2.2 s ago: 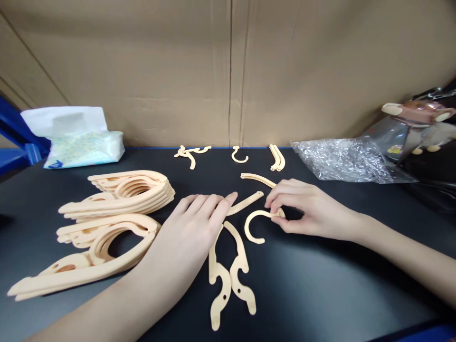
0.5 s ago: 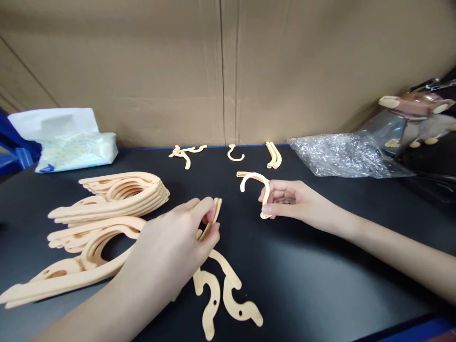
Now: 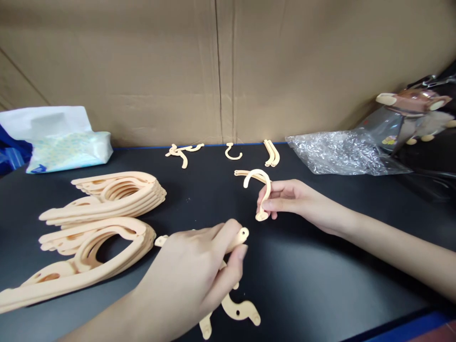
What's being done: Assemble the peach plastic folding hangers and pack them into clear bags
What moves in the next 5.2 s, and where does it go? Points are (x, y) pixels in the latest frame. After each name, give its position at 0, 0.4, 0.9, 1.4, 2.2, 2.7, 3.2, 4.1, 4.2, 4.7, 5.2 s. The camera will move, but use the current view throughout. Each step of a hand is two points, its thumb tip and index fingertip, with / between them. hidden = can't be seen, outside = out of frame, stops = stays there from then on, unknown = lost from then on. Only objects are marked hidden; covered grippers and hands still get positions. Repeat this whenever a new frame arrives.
peach plastic hanger hook: (265, 186) (263, 195) (260, 199) (261, 200) (260, 201) (240, 168) (225, 171) (224, 184) (225, 186) (228, 194) (228, 197)
peach curved hanger arm: (207, 239) (206, 234) (214, 238) (216, 231) (212, 233) (213, 220) (204, 237) (200, 260) (198, 264) (193, 272) (193, 277)
peach curved hanger arm: (251, 174) (251, 174) (251, 174) (251, 174) (251, 174) (251, 174) (260, 180) (261, 222) (260, 224) stops
left hand: (234, 243)/(234, 251) (244, 238)/(232, 253) (260, 246)/(240, 257) (257, 245)/(242, 250) (252, 242)/(238, 251) (229, 224)/(230, 200) (226, 203)/(227, 189) (236, 211)/(233, 220) (237, 212)/(233, 222) (238, 219)/(235, 226) (231, 221)/(229, 221)
right hand: (258, 207)/(262, 209) (258, 217)/(264, 208) (256, 221)/(263, 212) (256, 224)/(266, 214) (251, 237)/(267, 221) (273, 179)/(276, 172) (272, 181)/(272, 184) (265, 225)/(288, 232) (265, 225)/(288, 232) (267, 231)/(291, 231) (265, 228)/(288, 229)

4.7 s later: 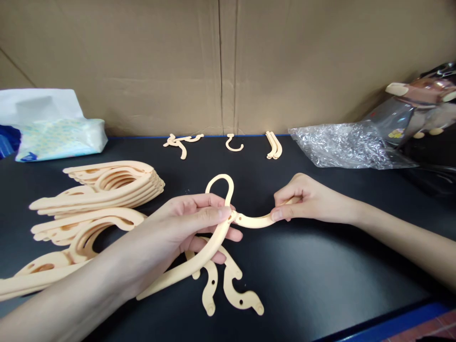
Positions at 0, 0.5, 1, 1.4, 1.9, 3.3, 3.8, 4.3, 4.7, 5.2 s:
peach plastic hanger hook: (229, 185) (228, 188) (228, 187) (226, 184) (223, 184) (228, 153) (245, 152) (255, 153) (256, 162) (259, 160)
peach curved hanger arm: (192, 265) (192, 270) (193, 276) (189, 274) (185, 271) (207, 217) (221, 190) (231, 194) (239, 200) (240, 196)
peach curved hanger arm: (265, 220) (263, 218) (263, 221) (262, 221) (257, 221) (259, 192) (270, 178) (276, 187) (279, 185) (292, 183)
left hand: (239, 211)/(235, 218) (232, 213)/(229, 213) (234, 213)/(229, 225) (235, 211)/(223, 224) (231, 211)/(221, 225) (229, 201)/(229, 187) (217, 197)/(220, 194) (216, 201)/(222, 197) (208, 209)/(226, 203) (237, 299)/(242, 285)
right hand: (268, 223)/(293, 224) (266, 221)/(290, 222) (267, 226)/(289, 224) (262, 225)/(286, 223) (256, 223)/(282, 224) (260, 189)/(283, 205) (269, 177)/(279, 181) (271, 187)/(286, 192) (275, 187)/(289, 188) (276, 178)/(277, 176)

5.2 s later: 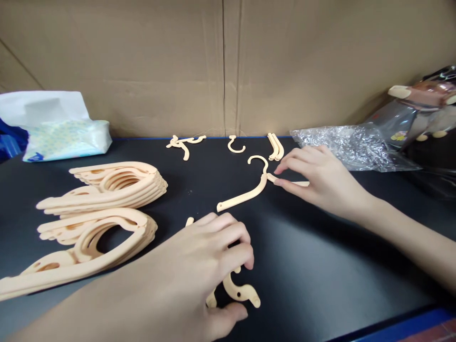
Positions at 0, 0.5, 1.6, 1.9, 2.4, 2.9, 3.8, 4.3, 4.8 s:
peach plastic hanger hook: (262, 161) (262, 161) (276, 159) (285, 159) (280, 165) (272, 174) (278, 162) (268, 171) (266, 176)
peach curved hanger arm: (244, 197) (244, 197) (246, 214) (244, 214) (247, 219) (247, 224) (246, 205) (249, 210) (247, 215)
peach curved hanger arm: (292, 183) (292, 183) (300, 186) (304, 188) (308, 194) (303, 195) (309, 182) (293, 193) (290, 198)
peach notched hanger extension: (231, 282) (246, 270) (212, 223) (212, 222) hidden hidden (196, 207) (225, 187) (232, 208)
left hand: (239, 300)/(245, 286) (251, 277)/(251, 287) (235, 226)/(206, 239) (232, 223)/(206, 237) (230, 227)/(210, 241) (232, 233)/(232, 213) (215, 211)/(215, 213) (213, 204)/(233, 206) (228, 221)/(236, 210)
right hand: (278, 180)/(279, 177) (256, 203)/(244, 192) (260, 215)/(256, 214) (260, 216)/(257, 218) (260, 217)/(262, 222) (258, 224)/(262, 226) (264, 213)/(262, 207) (270, 214)/(263, 199) (264, 221)/(272, 195)

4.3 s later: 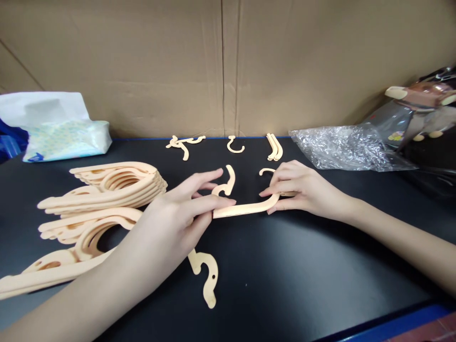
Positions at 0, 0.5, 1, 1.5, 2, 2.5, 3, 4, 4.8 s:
peach plastic hanger hook: (266, 171) (264, 176) (256, 183) (226, 197) (229, 199) (224, 191) (218, 187) (216, 186) (212, 182)
peach curved hanger arm: (247, 209) (246, 214) (239, 224) (213, 218) (218, 221) (204, 199) (195, 174) (191, 191) (190, 190)
peach curved hanger arm: (291, 193) (289, 197) (287, 196) (264, 210) (267, 208) (259, 210) (247, 209) (254, 218) (252, 213)
peach notched hanger extension: (224, 187) (231, 208) (222, 219) (206, 204) (204, 193) (203, 184) (202, 173) (198, 175) (199, 171)
peach notched hanger extension: (204, 261) (204, 261) (204, 261) (204, 261) (228, 276) (267, 318) (302, 210) (289, 197) (296, 200)
left hand: (212, 204)/(232, 206) (227, 220)/(235, 209) (208, 226)/(229, 222) (185, 200)/(204, 193) (207, 207)/(215, 193) (208, 207)/(209, 198) (198, 201)/(214, 185) (259, 222)/(260, 224) (261, 218)/(257, 220)
right hand: (268, 213)/(262, 198) (263, 220)/(270, 194) (268, 209)/(267, 193) (260, 252)/(243, 221) (258, 326)/(232, 319) (269, 321)/(294, 321) (290, 216)/(304, 219) (287, 204)/(273, 202) (285, 208)/(273, 201)

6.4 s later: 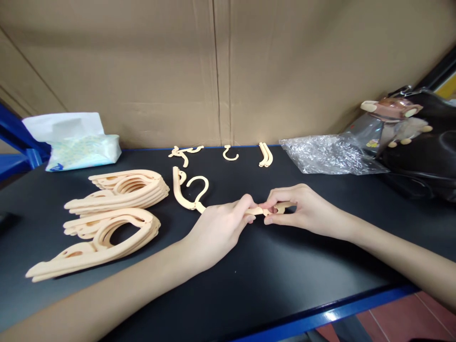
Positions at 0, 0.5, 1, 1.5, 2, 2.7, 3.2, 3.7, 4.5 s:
peach plastic hanger hook: (203, 183) (210, 188) (230, 184) (227, 183) (261, 204) (252, 201) (252, 206) (255, 203) (252, 207)
peach curved hanger arm: (178, 193) (186, 201) (192, 200) (190, 199) (244, 229) (249, 225) (249, 231) (254, 234) (251, 236)
peach curved hanger arm: (239, 212) (252, 208) (260, 213) (257, 213) (273, 213) (258, 199) (256, 202) (261, 199) (258, 202)
peach notched hanger extension: (182, 178) (186, 191) (190, 191) (191, 191) (210, 198) (234, 206) (236, 221) (244, 225) (241, 227)
peach notched hanger extension: (281, 206) (289, 195) (262, 199) (259, 199) (269, 195) (244, 194) (238, 203) hidden hidden
left hand: (250, 214)/(255, 217) (252, 215)/(257, 213) (250, 217)/(258, 214) (240, 204)/(251, 189) (235, 203)/(249, 188) (229, 214)/(248, 191) (243, 233)/(249, 194) (250, 235)/(255, 203) (252, 240)/(257, 211)
right hand: (264, 221)/(266, 218) (279, 198)/(274, 199) (279, 195)/(272, 201) (270, 223)/(253, 200) (279, 199)/(257, 199) (268, 218)/(255, 197) (272, 235)/(251, 201) (269, 253)/(253, 221) (269, 255)/(246, 220)

